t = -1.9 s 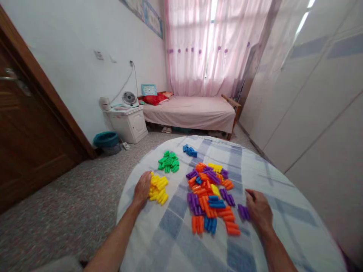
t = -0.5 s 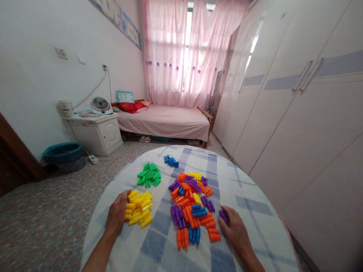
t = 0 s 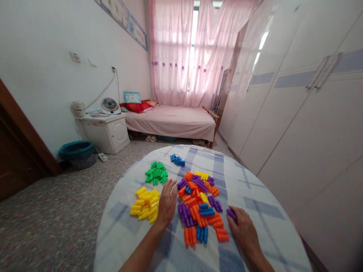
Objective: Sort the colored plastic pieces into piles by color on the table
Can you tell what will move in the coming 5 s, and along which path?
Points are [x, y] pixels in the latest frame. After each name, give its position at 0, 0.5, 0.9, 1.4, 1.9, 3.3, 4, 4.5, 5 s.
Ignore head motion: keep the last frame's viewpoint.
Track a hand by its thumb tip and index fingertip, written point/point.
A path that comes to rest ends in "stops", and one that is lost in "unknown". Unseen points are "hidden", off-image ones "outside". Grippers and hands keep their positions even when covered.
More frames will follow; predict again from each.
purple plastic piece: [231, 215] [221, 202] hidden hidden hidden [237, 191] stops
purple plastic piece: [211, 181] [211, 181] [211, 181] [211, 181] [211, 181] [213, 181] [226, 182] [221, 177] [221, 177]
orange plastic piece: [214, 191] [214, 191] [214, 191] [214, 191] [214, 191] hidden [219, 189] [227, 199] [230, 202]
left hand: [175, 187]/[177, 181] [179, 183]/[184, 181] stops
right hand: [229, 216]/[228, 208] [219, 202]/[217, 197] [218, 195]/[215, 192] [220, 204]/[217, 195] [220, 203]/[217, 195] [210, 182]/[211, 178] [224, 186]/[223, 180] [228, 203]/[223, 194] [221, 195]/[218, 189]

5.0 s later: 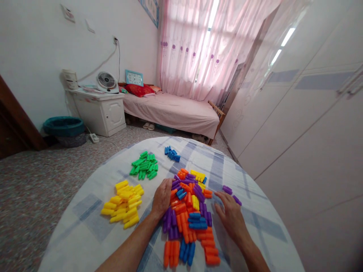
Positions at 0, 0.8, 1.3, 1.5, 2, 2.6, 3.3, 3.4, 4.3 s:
purple plastic piece: [237, 200] [237, 200] [223, 190] stops
orange plastic piece: [229, 218] [238, 231] stops
orange plastic piece: [207, 193] [227, 219] [226, 219] [226, 219] [226, 219] [226, 219] [226, 219] [226, 219] hidden
orange plastic piece: [212, 255] [212, 255] [212, 255] [212, 255] [219, 253] [236, 217] [234, 207] stops
orange plastic piece: [206, 238] [206, 238] [206, 238] [206, 238] [206, 238] [206, 238] [210, 244] [211, 244] [227, 218]
right hand: [217, 203]/[214, 194] [229, 214]/[230, 208] [223, 190]/[227, 184] [219, 199]/[221, 192] [214, 249]/[214, 227] [233, 214]/[232, 211] [212, 250]/[208, 237] [214, 254]/[211, 241] [240, 212]/[235, 208]

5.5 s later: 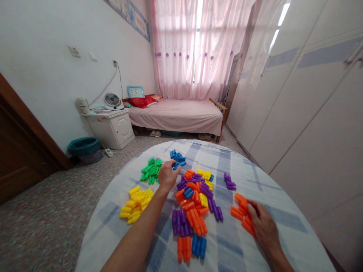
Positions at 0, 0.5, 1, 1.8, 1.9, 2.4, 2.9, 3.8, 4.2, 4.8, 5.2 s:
small blue plastic piece: [212, 178] [212, 178] [212, 178] [182, 156] [177, 155] hidden hidden hidden hidden hidden hidden
blue plastic piece: [188, 193] [188, 193] [188, 193] [188, 193] [188, 193] [188, 193] [184, 191] [196, 194] [200, 198] [194, 192] [180, 170]
left hand: [179, 167]/[177, 163] [178, 162]/[175, 157] [215, 185]/[214, 176] [183, 158]/[182, 152] [179, 158]/[177, 153] [184, 180]/[185, 174] [185, 197]/[189, 188] [198, 189]/[200, 189] [201, 193]/[203, 195] [195, 186]/[196, 191] [179, 169]/[178, 166]
right hand: [249, 206]/[246, 204] [249, 206]/[246, 203] [249, 205]/[246, 203] [249, 206]/[247, 204] [249, 206]/[247, 204] [248, 207]/[246, 204] [248, 207]/[246, 203] [209, 199]/[206, 191] [206, 199]/[204, 198] [213, 201]/[210, 197] [214, 200]/[212, 195]

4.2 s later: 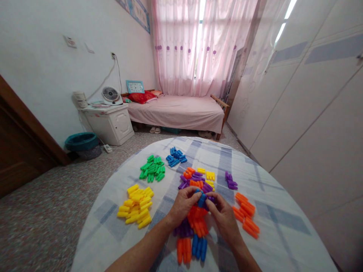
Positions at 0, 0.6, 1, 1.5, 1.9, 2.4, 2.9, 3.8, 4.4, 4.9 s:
blue plastic piece: [201, 199] [195, 192] [181, 168] [178, 162] stops
purple plastic piece: [210, 200] [213, 205] [217, 199] [224, 198] [236, 180] stops
purple plastic piece: [208, 188] [208, 188] [208, 188] [208, 188] [208, 188] [208, 188] [206, 189] [243, 180] [243, 183] [243, 183]
purple plastic piece: hidden [198, 177] [198, 177] [198, 177] [198, 177] [198, 177] [198, 177] [198, 177] [198, 178] [209, 177]
left hand: [202, 193]/[204, 195] [195, 185]/[196, 190] [179, 167]/[178, 164] [180, 175]/[181, 171] [180, 185]/[183, 182] stops
right hand: [207, 200]/[205, 197] [214, 201]/[211, 197] [215, 200]/[213, 195] [221, 198]/[219, 191] [233, 177]/[233, 175] [235, 180]/[235, 176] [211, 192]/[208, 183] [239, 179]/[240, 177] [205, 184]/[198, 175] [215, 183]/[212, 177]

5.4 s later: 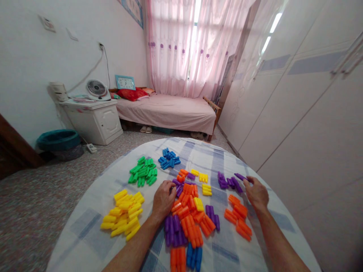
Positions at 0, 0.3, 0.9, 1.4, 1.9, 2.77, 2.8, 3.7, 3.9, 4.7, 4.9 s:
purple plastic piece: [241, 178] [237, 184] stops
orange plastic piece: [207, 225] [207, 225] [205, 222] [215, 218] [254, 217] [252, 214] stops
purple plastic piece: [213, 217] [213, 217] [213, 217] [213, 217] [213, 217] [209, 211] [211, 209] [224, 176] stops
right hand: [244, 179]/[246, 178] [240, 182]/[239, 180] [205, 229]/[203, 213] [216, 222]/[211, 215] [254, 218]/[248, 210] [211, 217]/[211, 207] [212, 215]/[212, 206] [216, 197]/[216, 190] [201, 235]/[203, 224] [206, 236]/[206, 223] [198, 240]/[197, 226]

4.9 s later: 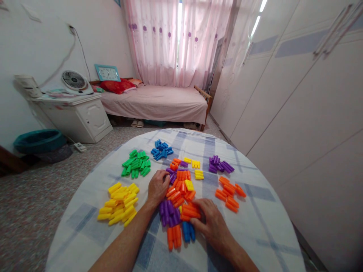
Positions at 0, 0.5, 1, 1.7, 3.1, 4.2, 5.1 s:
orange plastic piece: [191, 213] [227, 193] [231, 193] [228, 197] stops
orange plastic piece: [190, 195] [190, 195] [190, 195] [197, 197] [241, 187] stops
left hand: [168, 176]/[171, 175] [168, 175]/[171, 175] [168, 176]/[171, 175] [168, 176]/[171, 175] [168, 175]/[171, 175] [176, 177]/[179, 174] [174, 177]/[178, 175]
right hand: [192, 218]/[191, 206] [227, 197]/[231, 187] [229, 196]/[230, 188] [199, 200]/[196, 194] [239, 184]/[241, 177] [190, 188]/[190, 183] [195, 185]/[195, 176]

